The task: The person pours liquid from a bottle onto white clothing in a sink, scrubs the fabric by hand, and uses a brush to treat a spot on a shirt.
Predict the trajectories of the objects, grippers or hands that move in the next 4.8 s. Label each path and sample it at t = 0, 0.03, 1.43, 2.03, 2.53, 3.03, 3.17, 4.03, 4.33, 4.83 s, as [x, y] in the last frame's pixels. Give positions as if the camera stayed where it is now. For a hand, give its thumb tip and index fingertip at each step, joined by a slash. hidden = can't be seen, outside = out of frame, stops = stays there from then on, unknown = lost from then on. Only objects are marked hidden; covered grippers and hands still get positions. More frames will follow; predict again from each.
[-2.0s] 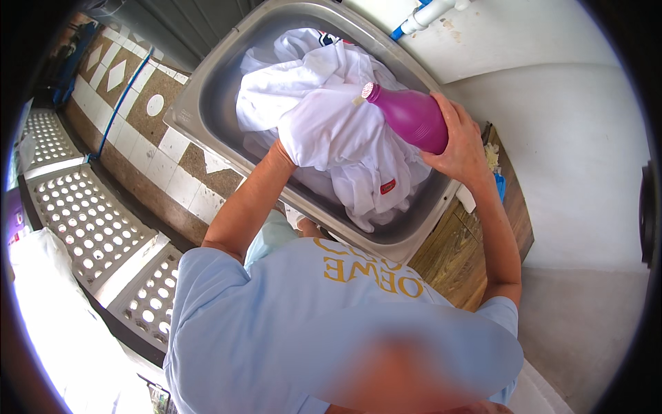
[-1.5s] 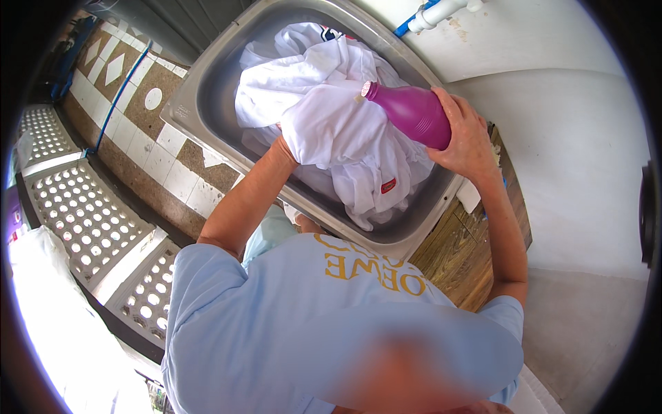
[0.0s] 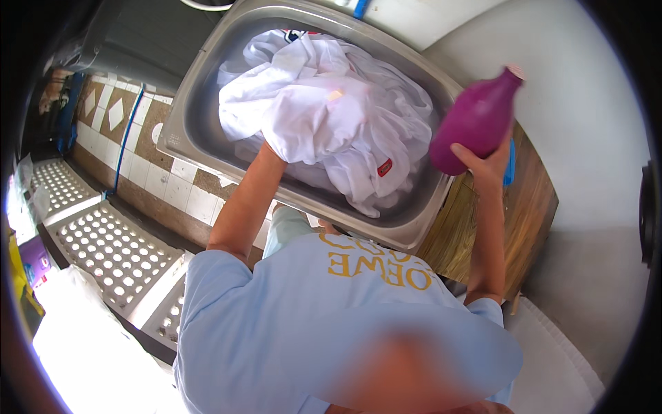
purple plastic bottle: [477, 120] [490, 129] [543, 192] stops
white shirt with red tag: [339, 129] [341, 129] [343, 135] [368, 127] [378, 132] [371, 146] [368, 142] [363, 134] [365, 134] [371, 136]
left hand: [328, 121]/[331, 95] [326, 122]/[330, 96] [328, 124]/[343, 113] [336, 70]/[352, 81] [390, 95]/[397, 77] [441, 157]/[445, 149] [432, 153]/[425, 145] [419, 74]/[394, 74] [400, 102]/[402, 94] [427, 91]/[432, 92]
right hand: [455, 144]/[492, 107] [466, 148]/[503, 116] [409, 109]/[398, 83] [442, 110]/[431, 94] [430, 117]/[428, 106] [429, 114]/[410, 106] [427, 111]/[406, 104] [431, 105]/[405, 86] [434, 107]/[409, 87] [435, 109]/[419, 98]

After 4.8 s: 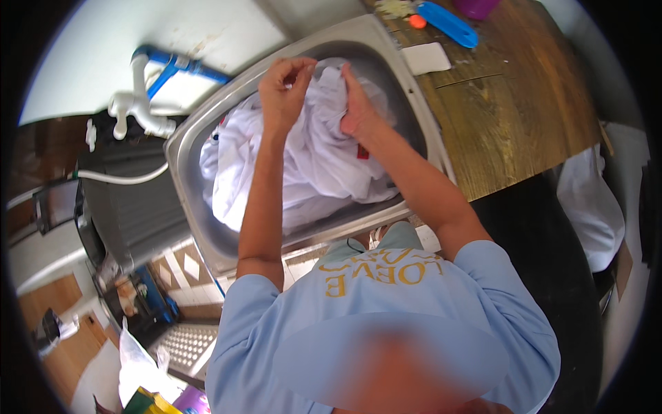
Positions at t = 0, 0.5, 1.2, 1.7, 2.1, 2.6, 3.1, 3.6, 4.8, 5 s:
white shirt with red tag: [329, 140] [328, 140] [324, 133] [337, 155] [322, 152] [325, 148] [346, 148] [341, 149] [340, 152] [329, 147]
left hand: [309, 69]/[313, 64] outside [286, 81]/[291, 70] [341, 71]/[331, 80] [334, 75]/[322, 88] [291, 83]/[284, 97] [362, 93]/[362, 88] [333, 67]/[321, 76] [350, 72]/[338, 81] [321, 64]/[314, 76]
right hand: [344, 63]/[321, 75] [337, 67]/[309, 79] [342, 54]/[309, 68] [340, 83]/[324, 88] [333, 74]/[314, 83] [332, 62]/[309, 80] [352, 71]/[320, 77] [353, 72]/[330, 85] [342, 57]/[318, 70] [340, 60]/[314, 78]

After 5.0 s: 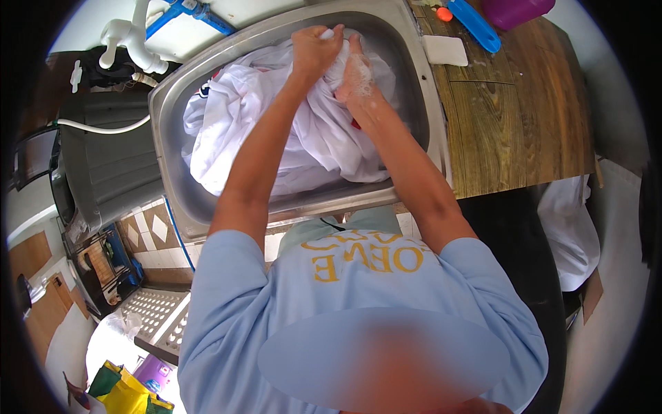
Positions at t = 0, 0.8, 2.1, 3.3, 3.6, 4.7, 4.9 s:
white shirt with red tag: [329, 116] [330, 99] [337, 113] [332, 102] [334, 106] [333, 100] [325, 92]
left hand: [342, 31]/[331, 41] [273, 47]/[287, 50] [325, 67]/[314, 48] [293, 61]/[296, 53] [317, 58]/[310, 45] [275, 29]/[285, 51] [266, 32]/[269, 42]
right hand: [362, 32]/[330, 43] [364, 24]/[352, 18] [333, 44]/[342, 33] [345, 16]/[328, 19] [338, 20]/[310, 38] [354, 7]/[316, 21] [347, 6]/[316, 12]

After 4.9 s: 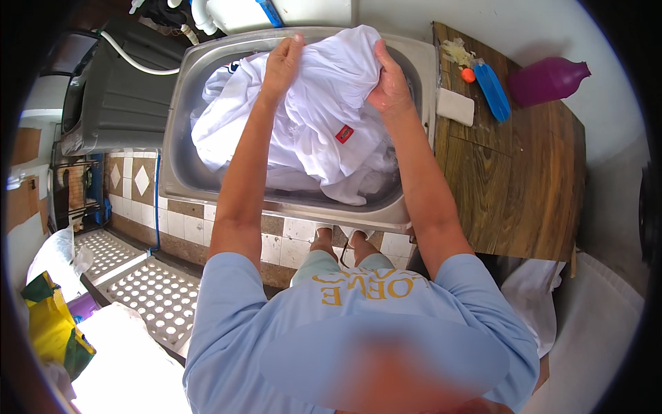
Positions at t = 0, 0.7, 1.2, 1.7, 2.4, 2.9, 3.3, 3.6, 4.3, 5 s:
white shirt with red tag: [333, 110] [334, 117] [340, 134] [333, 123] [338, 133] [338, 115] [331, 127] [337, 141] [340, 134] [328, 133]
left hand: [304, 38]/[303, 48] [287, 75]/[298, 77] [350, 58]/[354, 69] [392, 92]/[382, 97] [333, 87]/[317, 80] [303, 68]/[310, 78] [414, 109]/[399, 111] [352, 60]/[348, 67] [330, 98]/[313, 95] [405, 110]/[389, 118]
right hand: [381, 40]/[352, 37] [363, 53]/[369, 30] [350, 60]/[338, 57] [383, 68]/[359, 66] [349, 79]/[357, 69] [381, 50]/[369, 46] [377, 77]/[361, 72] [350, 63]/[336, 66] [346, 84]/[358, 77] [363, 82]/[353, 77]

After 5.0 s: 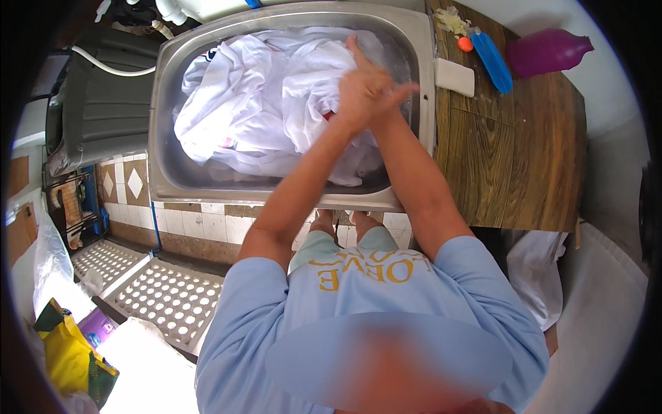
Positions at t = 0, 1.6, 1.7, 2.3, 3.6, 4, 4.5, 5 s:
white shirt with red tag: [321, 112] [314, 95] [314, 95] [330, 101] [328, 120] [330, 119] [338, 120] [326, 107]
left hand: [402, 82]/[385, 91] [259, 46]/[264, 52] [256, 45]/[262, 51] [307, 61]/[299, 51] [344, 33]/[339, 46] [352, 47]/[345, 57] [349, 47]/[359, 59] [364, 40]/[357, 45]
right hand: [353, 55]/[341, 51] [357, 17]/[320, 22] [357, 17]/[320, 22] [352, 25]/[344, 26] [343, 38]/[327, 40] [351, 40]/[334, 48] [358, 25]/[332, 30] [369, 47]/[346, 45]

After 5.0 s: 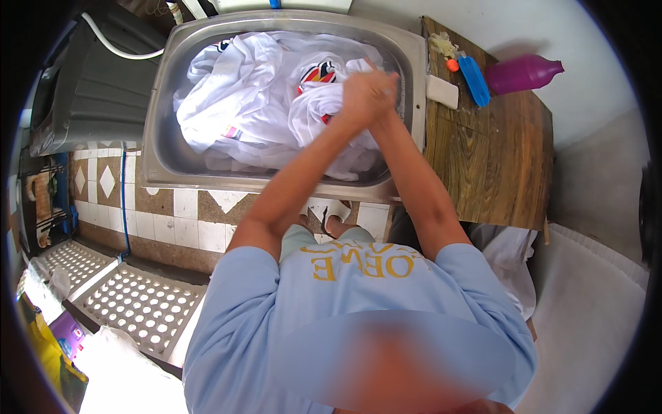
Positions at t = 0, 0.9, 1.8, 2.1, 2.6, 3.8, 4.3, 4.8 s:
white shirt with red tag: [326, 109] [335, 78] [326, 89] [326, 89] [332, 95] [323, 120] [348, 110] [338, 119]
left hand: [368, 52]/[361, 56] [300, 33]/[299, 46] [273, 34]/[284, 45] [278, 32]/[290, 40] [313, 49]/[308, 47] [358, 52]/[346, 63] [328, 96]/[322, 79] [332, 72]/[337, 55]
right hand: [370, 59]/[348, 55] [378, 15]/outside [361, 22]/[353, 3] [362, 23]/[354, 6] [345, 39]/[353, 26] [344, 53]/[332, 54] [384, 63]/[362, 69] [370, 79]/[378, 85]

